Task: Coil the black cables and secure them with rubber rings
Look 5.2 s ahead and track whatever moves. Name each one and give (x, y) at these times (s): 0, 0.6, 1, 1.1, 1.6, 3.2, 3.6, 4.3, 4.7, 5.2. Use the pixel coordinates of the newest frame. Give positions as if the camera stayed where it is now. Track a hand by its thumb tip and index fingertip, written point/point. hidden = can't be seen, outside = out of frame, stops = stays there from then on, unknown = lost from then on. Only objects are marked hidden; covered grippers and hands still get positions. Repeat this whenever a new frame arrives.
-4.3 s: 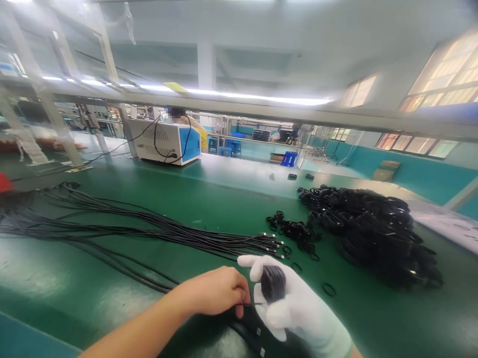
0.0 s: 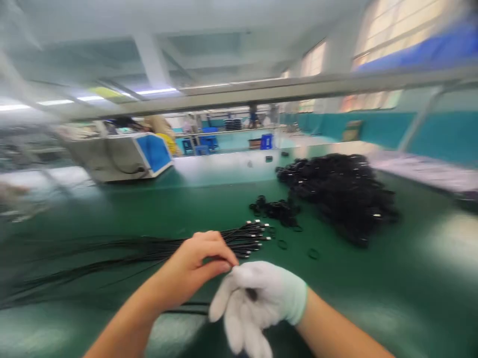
black cable: (238, 272) (292, 230) (246, 293) (219, 302) (231, 300) (207, 327) (217, 289) (198, 330) (220, 282) (181, 353)
right hand: (237, 278)/(210, 329) (268, 209)/(250, 212) (245, 239)/(231, 244) (236, 261)/(218, 272) (236, 272)/(214, 277) (224, 302)/(208, 304) (225, 268)/(218, 260) (221, 294)/(207, 284) (235, 251)/(226, 244) (209, 312)/(198, 316)

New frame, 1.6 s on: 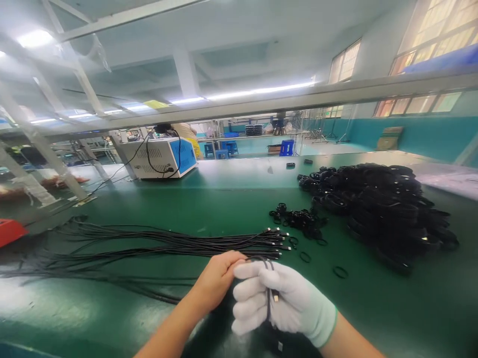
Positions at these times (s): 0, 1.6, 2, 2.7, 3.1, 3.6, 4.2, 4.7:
black cable: (269, 293) (259, 309) (265, 279) (255, 303) (268, 272) (249, 320) (257, 328) (254, 317)
left hand: (244, 264)/(249, 274) (236, 272)/(241, 286) (247, 306)/(247, 317) (231, 282)/(239, 292) (246, 301)/(250, 313) (244, 301)/(235, 294) (248, 299)/(243, 307) (243, 288)/(244, 290)
right hand: (268, 270)/(245, 271) (258, 296)/(240, 295) (255, 265)/(247, 257) (253, 288)/(238, 277) (264, 251)/(254, 243) (241, 303)/(229, 305) (250, 313)/(230, 331) (247, 303)/(231, 325)

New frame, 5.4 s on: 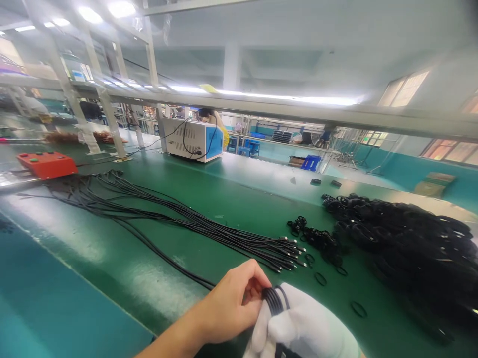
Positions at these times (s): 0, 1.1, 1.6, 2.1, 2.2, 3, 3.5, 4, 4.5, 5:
black cable: (276, 303) (286, 327) (272, 326) (270, 302) (272, 301) (273, 304) (274, 301) (274, 292) (285, 292) (302, 290)
left hand: (263, 303)/(267, 293) (273, 307)/(296, 302) (266, 300)/(283, 308) (256, 285)/(279, 290) (257, 282)/(280, 286) (265, 280)/(263, 276) (263, 275)/(263, 274) (256, 276)/(263, 271) (272, 278)/(277, 281) (293, 260)/(294, 260)
right hand: (275, 328)/(264, 353) (278, 337)/(257, 323) unknown

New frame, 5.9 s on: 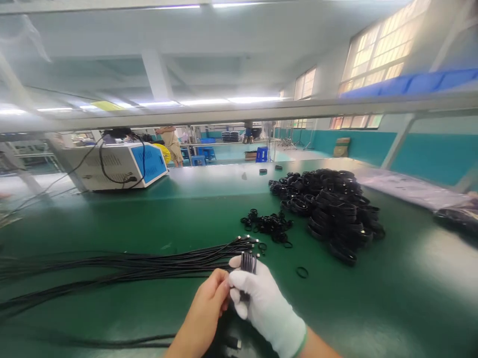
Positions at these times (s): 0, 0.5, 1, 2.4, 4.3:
black cable: (247, 271) (243, 286) (232, 302) (232, 309) (234, 279)
black rubber ring: (231, 282) (233, 303) (241, 308) hidden hidden
left hand: (234, 277)/(229, 291) (216, 327)/(216, 325) (231, 342)/(237, 282) (229, 300)/(238, 279) (201, 270)/(206, 267)
right hand: (233, 277)/(234, 264) (232, 311)/(225, 292) (222, 328)/(223, 277) (237, 301)/(210, 309) (231, 296)/(229, 270)

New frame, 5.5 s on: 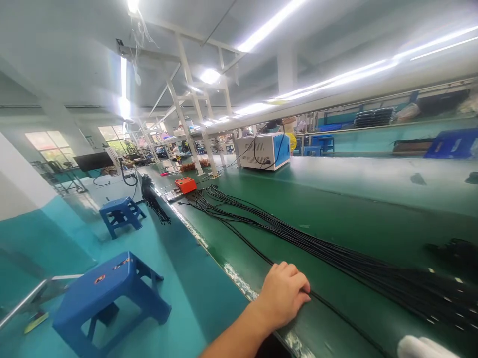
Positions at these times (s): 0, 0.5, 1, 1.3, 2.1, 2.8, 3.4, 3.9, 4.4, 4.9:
black cable: (302, 288) (318, 302) outside outside outside outside outside outside outside outside
left hand: (312, 305)/(306, 296) (329, 305)/(324, 283) (449, 326)/(451, 335) (427, 295)/(450, 313) (439, 340)/(426, 347) (381, 306)/(390, 323) (416, 298)/(423, 311) (439, 346)/(421, 341) (361, 293)/(366, 307) (411, 345)/(400, 340)

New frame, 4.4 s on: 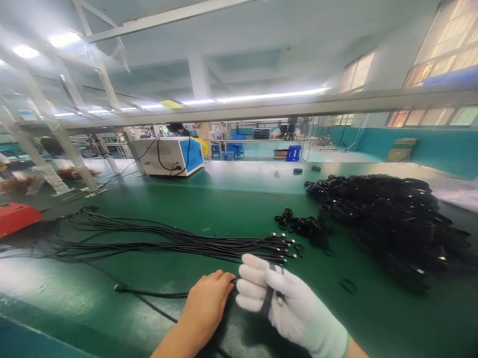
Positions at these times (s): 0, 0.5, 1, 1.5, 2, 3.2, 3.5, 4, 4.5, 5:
black cable: (269, 295) (258, 345) (256, 315) (272, 284) (252, 330) (255, 314) (258, 316) (265, 337) outside (251, 328)
left hand: (233, 287)/(237, 297) (247, 320)/(242, 320) (238, 288)/(247, 300) (242, 315)/(247, 328) (252, 311)/(245, 300) (242, 307)/(249, 299) (246, 314)/(248, 307) (251, 323)/(270, 306) (245, 330)/(267, 330) (240, 308)/(258, 313)
right hand: (268, 273)/(257, 268) (252, 334)/(239, 333) (255, 297)/(246, 288) (266, 265)/(257, 254) (247, 312)/(235, 315) (249, 323)/(232, 345) (255, 346)/outside outside unknown

